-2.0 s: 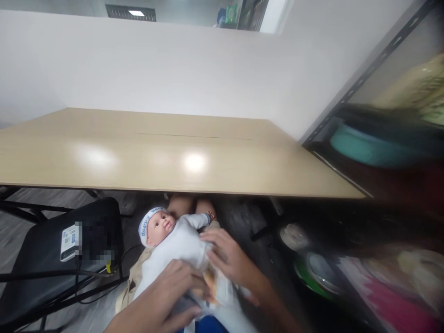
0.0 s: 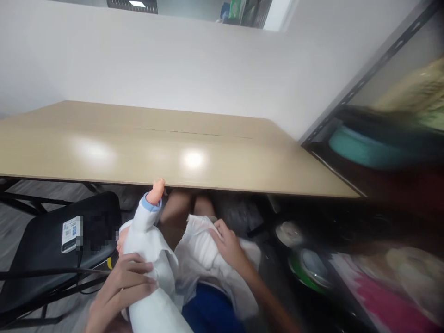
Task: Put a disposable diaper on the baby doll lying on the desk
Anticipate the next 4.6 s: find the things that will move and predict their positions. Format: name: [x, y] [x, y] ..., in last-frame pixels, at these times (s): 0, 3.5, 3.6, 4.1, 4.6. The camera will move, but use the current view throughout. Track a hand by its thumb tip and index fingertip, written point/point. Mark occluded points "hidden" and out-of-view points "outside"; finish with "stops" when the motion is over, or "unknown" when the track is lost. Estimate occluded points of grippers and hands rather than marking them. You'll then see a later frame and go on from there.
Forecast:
baby doll in white outfit: [149, 270] [214, 173] [203, 165] [196, 158] [193, 143]
white disposable diaper: [212, 264] hidden hidden hidden [190, 191]
left hand: [158, 323]/[155, 291] [177, 165]/[181, 165] [178, 145]/[185, 151] [185, 135]/[189, 143] [186, 130]/[191, 137]

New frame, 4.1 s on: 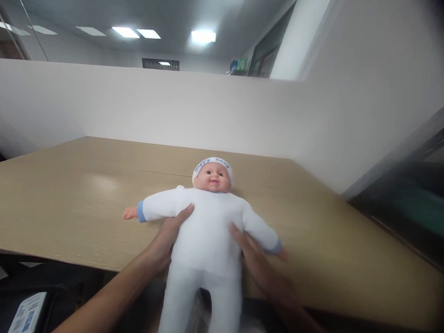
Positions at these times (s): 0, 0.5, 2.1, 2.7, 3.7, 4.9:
baby doll in white outfit: [208, 236] [204, 203] [204, 173] stops
left hand: [194, 204]/[199, 205] [197, 184]/[201, 189] [196, 166]/[201, 166] stops
right hand: [226, 219]/[220, 214] [215, 187]/[211, 191] unknown

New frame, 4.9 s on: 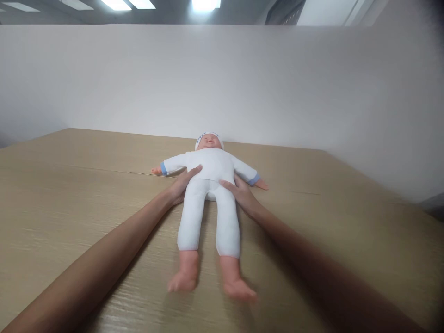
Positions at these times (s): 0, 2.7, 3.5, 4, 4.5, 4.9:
left hand: [202, 165]/[208, 166] [200, 199]/[196, 181] unknown
right hand: [219, 179]/[219, 170] [219, 209]/[230, 181] unknown

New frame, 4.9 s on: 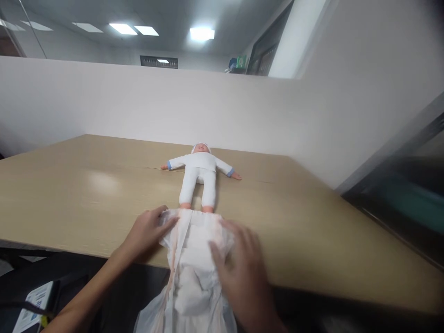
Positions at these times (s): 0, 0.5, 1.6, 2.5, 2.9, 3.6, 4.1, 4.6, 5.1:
white disposable diaper: [192, 277] [186, 266] [191, 264] [197, 246] [196, 231] [201, 211] [200, 208] [197, 202] [196, 201]
left hand: [178, 216]/[165, 224] [166, 200]/[163, 200] [199, 209]/[208, 212] [208, 170]/[214, 163] [204, 161]/[212, 151] [201, 157]/[208, 146] stops
right hand: [217, 239]/[221, 223] [183, 257]/[185, 229] [182, 262]/[181, 231] [188, 217]/[186, 202] [189, 201]/[186, 189] [192, 189]/[190, 179] [191, 185]/[189, 176] [195, 181]/[192, 175] [222, 187]/[219, 185]

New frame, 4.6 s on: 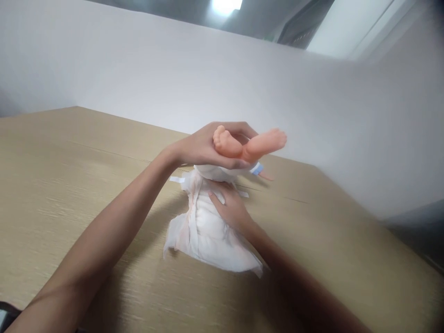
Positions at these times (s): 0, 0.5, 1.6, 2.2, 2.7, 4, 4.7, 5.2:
baby doll in white outfit: [219, 165] [219, 167] [238, 171] [225, 170] [223, 170] [230, 181] [236, 183] [236, 183]
white disposable diaper: [210, 222] [212, 225] [212, 225] [212, 225] [212, 225] [211, 232] [215, 234] [218, 204]
left hand: [245, 169]/[258, 149] [243, 171]/[259, 150] [207, 240]/[221, 222] [181, 232]/[196, 222] [180, 236]/[195, 223] [178, 275]/[201, 238] [187, 297]/[200, 235] unknown
right hand: [211, 191]/[206, 181] [251, 209]/[246, 205] [253, 227]/[245, 210] [253, 234]/[243, 231] [253, 242]/[238, 231] [254, 243]/[244, 236] [251, 239]/[244, 233] [249, 209]/[241, 204]

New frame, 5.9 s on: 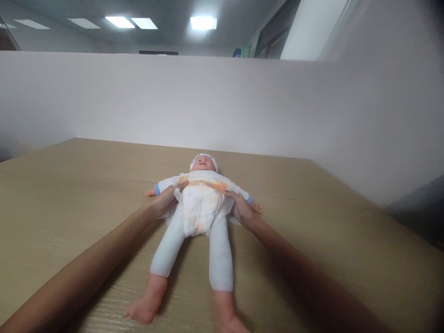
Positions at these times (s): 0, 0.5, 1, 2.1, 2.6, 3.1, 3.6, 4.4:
white disposable diaper: [202, 205] [203, 217] [202, 221] [203, 223] [203, 229] [198, 233] [202, 235] [200, 232]
left hand: [192, 181]/[198, 187] [184, 187]/[194, 195] [183, 194]/[184, 199] [185, 196]/[185, 188] [235, 219]/[230, 214] [236, 232]/[233, 212] [233, 232]/[241, 197] [224, 209]/[233, 183]
right hand: [222, 190]/[217, 190] [230, 197]/[224, 197] [227, 208]/[229, 207] [235, 228]/[233, 201] [241, 228]/[247, 227] [240, 234]/[252, 236] [245, 211]/[258, 224] [224, 198]/[231, 208]

